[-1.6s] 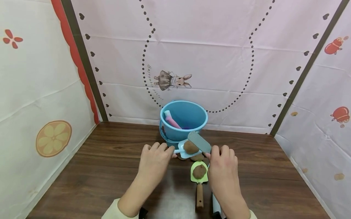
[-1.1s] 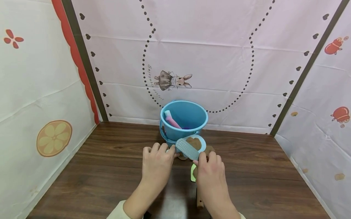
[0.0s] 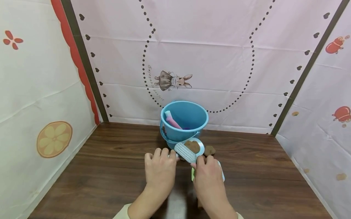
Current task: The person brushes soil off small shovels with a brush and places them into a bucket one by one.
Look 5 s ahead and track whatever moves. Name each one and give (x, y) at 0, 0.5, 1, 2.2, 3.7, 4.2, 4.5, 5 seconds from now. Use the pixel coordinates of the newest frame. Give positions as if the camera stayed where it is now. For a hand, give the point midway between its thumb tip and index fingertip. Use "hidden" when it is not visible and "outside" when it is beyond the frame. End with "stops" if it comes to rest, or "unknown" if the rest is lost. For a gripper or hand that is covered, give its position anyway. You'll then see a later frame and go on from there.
light blue plastic shovel: (190, 148) (185, 154) (184, 154) (184, 151) (188, 147) (185, 149) (184, 149) (183, 146)
gray-blue brush: (185, 153) (210, 140) (192, 150) (190, 144) (184, 149) (213, 136) stops
brown soil clump: (193, 146) (193, 148) (195, 144) (188, 172) stops
right hand: (189, 163) (209, 152) (195, 158) (193, 155) (189, 159) (213, 149) stops

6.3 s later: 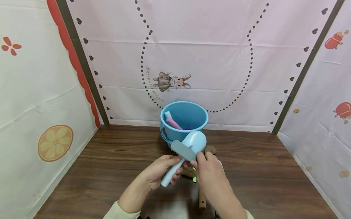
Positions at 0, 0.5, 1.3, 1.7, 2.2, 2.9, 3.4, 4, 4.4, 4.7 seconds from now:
light blue plastic shovel: (188, 149) (188, 155) (185, 154) (184, 155) (184, 154) (187, 147) (185, 154) (184, 152) (184, 151) (182, 144)
gray-blue brush: (183, 151) (214, 134) (204, 137) (194, 142) (186, 145) (182, 150) (214, 134) stops
left hand: (177, 161) (178, 161) (178, 160) (177, 159) (176, 158) (176, 159) (175, 160) (175, 158) (174, 158) (173, 150)
right hand: (188, 163) (213, 147) (204, 150) (196, 153) (192, 156) (190, 158) (214, 147) stops

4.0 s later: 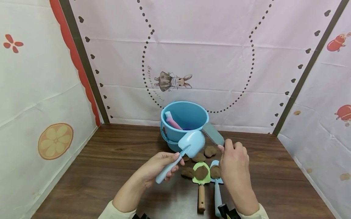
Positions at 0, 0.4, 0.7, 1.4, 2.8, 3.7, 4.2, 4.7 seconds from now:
light blue plastic shovel: (184, 152) (184, 151) (182, 144) (180, 117) hidden hidden (175, 128) (175, 128)
left hand: (175, 158) (174, 158) (174, 150) (168, 124) (179, 124) (184, 127) (177, 148) (180, 155)

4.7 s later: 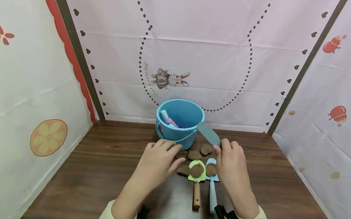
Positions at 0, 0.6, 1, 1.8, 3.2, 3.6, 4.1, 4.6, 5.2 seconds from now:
green shovel with wooden handle: (197, 181) (197, 181) (200, 176) (197, 174) (181, 152) (187, 144) (183, 148) stops
gray-blue brush: (208, 133) (209, 133) (209, 134) (210, 133) (192, 142) (186, 147) (193, 144) (201, 137) (197, 142)
brown soil clump: (197, 170) (197, 170) (198, 170) (199, 167) (188, 151) (193, 144) (196, 141) (191, 141) (209, 155)
left hand: (177, 154) (189, 183) (191, 193) (186, 185) (166, 153) (166, 147) (169, 148) (168, 148) (168, 151)
right hand: (209, 147) (210, 147) (210, 147) (211, 147) (194, 154) (187, 160) (194, 154) (200, 151) (199, 151)

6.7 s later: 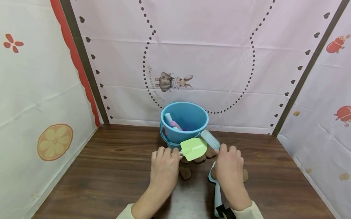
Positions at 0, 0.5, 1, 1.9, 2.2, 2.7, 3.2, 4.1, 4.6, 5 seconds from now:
gray-blue brush: (211, 140) (197, 144) (185, 151) (211, 139) (217, 137) (217, 136) (215, 135) (184, 152) (214, 137) (199, 144)
left hand: (172, 153) (171, 153) (168, 152) (173, 154) (172, 152) (171, 153) (179, 161) stops
right hand: (209, 151) (198, 156) (188, 163) (211, 152) (217, 150) (217, 150) (215, 149) (190, 162) (214, 149) (203, 154)

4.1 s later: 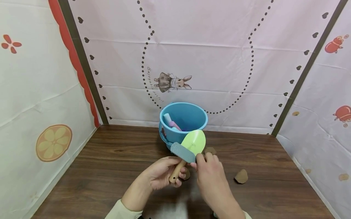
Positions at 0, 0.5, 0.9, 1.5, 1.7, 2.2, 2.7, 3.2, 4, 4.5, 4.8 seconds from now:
green shovel with wooden handle: (189, 150) (190, 156) (190, 156) (189, 154) (190, 156) (189, 156) (190, 152) (191, 158) (190, 158) (188, 150) (181, 130)
gray-blue brush: (183, 153) (212, 138) (198, 144) (190, 149) (211, 138) (194, 145) (184, 151) (218, 136) (216, 136) (217, 135) (220, 134)
left hand: (180, 159) (180, 161) (180, 161) (179, 160) (180, 161) (179, 161) (179, 160) (180, 163) (180, 162) (177, 156) (169, 138)
right hand: (189, 162) (212, 150) (201, 154) (196, 159) (211, 150) (198, 157) (190, 160) (216, 148) (216, 148) (217, 148) (219, 147)

